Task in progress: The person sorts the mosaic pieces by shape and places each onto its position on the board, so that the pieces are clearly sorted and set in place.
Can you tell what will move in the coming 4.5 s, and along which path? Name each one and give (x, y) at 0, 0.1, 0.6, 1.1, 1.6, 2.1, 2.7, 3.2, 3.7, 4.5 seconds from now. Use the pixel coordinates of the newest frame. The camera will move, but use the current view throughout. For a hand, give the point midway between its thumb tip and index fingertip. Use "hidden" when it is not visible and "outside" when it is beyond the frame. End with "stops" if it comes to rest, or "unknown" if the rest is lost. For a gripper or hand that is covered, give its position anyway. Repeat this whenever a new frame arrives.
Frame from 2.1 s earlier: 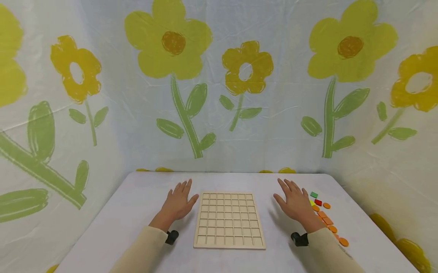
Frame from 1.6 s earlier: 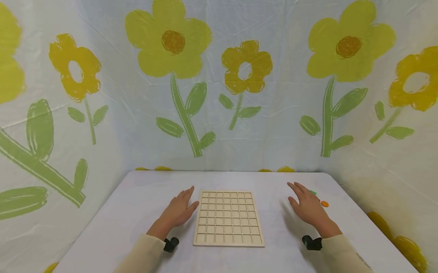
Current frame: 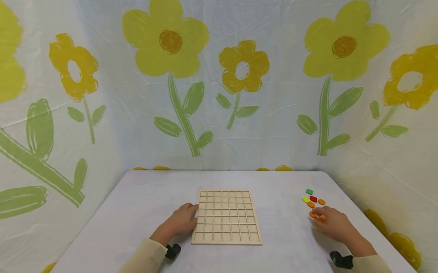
yellow square tile: (320, 227) (320, 227) (320, 227) (319, 226) (313, 223) (294, 214) (274, 207) (263, 206) (255, 205) (249, 206)
right hand: (315, 220) (316, 222) (320, 228) (319, 229) (313, 226) (294, 218) (275, 211) (264, 209) (256, 208) (250, 208)

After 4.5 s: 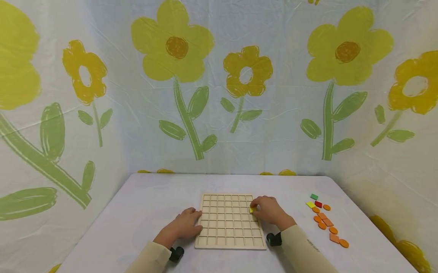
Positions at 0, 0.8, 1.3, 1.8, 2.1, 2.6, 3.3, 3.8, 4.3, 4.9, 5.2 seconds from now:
orange square tile: (328, 222) (328, 222) (328, 222) (328, 222) (328, 222) (328, 222) (328, 222) (327, 222) (326, 221) (323, 215) (318, 212)
right hand: (253, 212) (253, 210) (263, 210) (283, 212) (295, 211) (313, 212) (328, 224) (329, 227) (329, 226) (324, 220) (316, 217)

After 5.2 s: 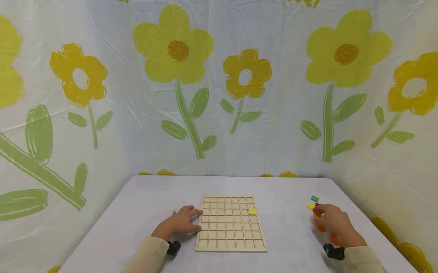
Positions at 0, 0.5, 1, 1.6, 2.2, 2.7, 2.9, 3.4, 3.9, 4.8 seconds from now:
orange square tile: (318, 213) (293, 208) (275, 206) (260, 207) (251, 209) (247, 210) stops
right hand: (316, 218) (294, 211) (274, 211) (260, 211) (251, 211) (246, 211) (245, 212) (242, 212) (243, 212) (265, 209)

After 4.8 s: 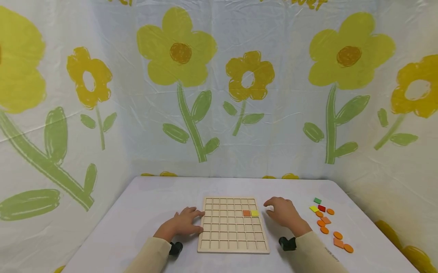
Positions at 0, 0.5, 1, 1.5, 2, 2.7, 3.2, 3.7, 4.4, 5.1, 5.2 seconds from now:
orange square tile: (326, 221) (326, 221) (326, 221) (326, 221) (326, 221) (326, 221) (326, 221) (327, 220) (331, 220) (314, 214) (311, 213)
right hand: (268, 212) (283, 213) (296, 213) (305, 212) (314, 215) (326, 220) (326, 223) (329, 225) (331, 227) (311, 216) (308, 215)

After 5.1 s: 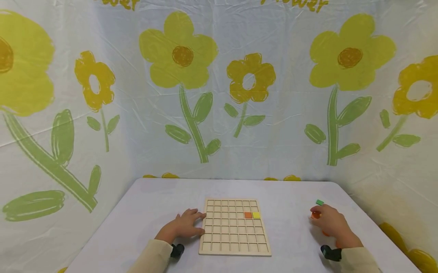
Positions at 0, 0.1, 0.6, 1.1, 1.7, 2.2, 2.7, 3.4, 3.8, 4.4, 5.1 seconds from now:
orange square tile: (316, 215) (313, 215) (297, 212) (286, 211) (271, 210) (260, 210) (250, 212) (243, 214) stops
right hand: (314, 218) (310, 217) (297, 215) (285, 215) (270, 213) (258, 214) (249, 214) (242, 215) stops

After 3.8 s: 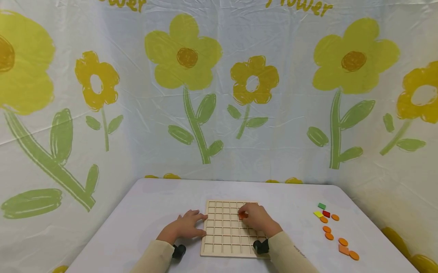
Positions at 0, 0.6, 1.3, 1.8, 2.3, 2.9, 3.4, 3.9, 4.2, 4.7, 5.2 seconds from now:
right hand: (242, 218) (242, 218) (242, 217) (255, 218) (271, 219) (293, 226) (310, 231) (324, 236) (329, 239) (338, 248) (342, 253)

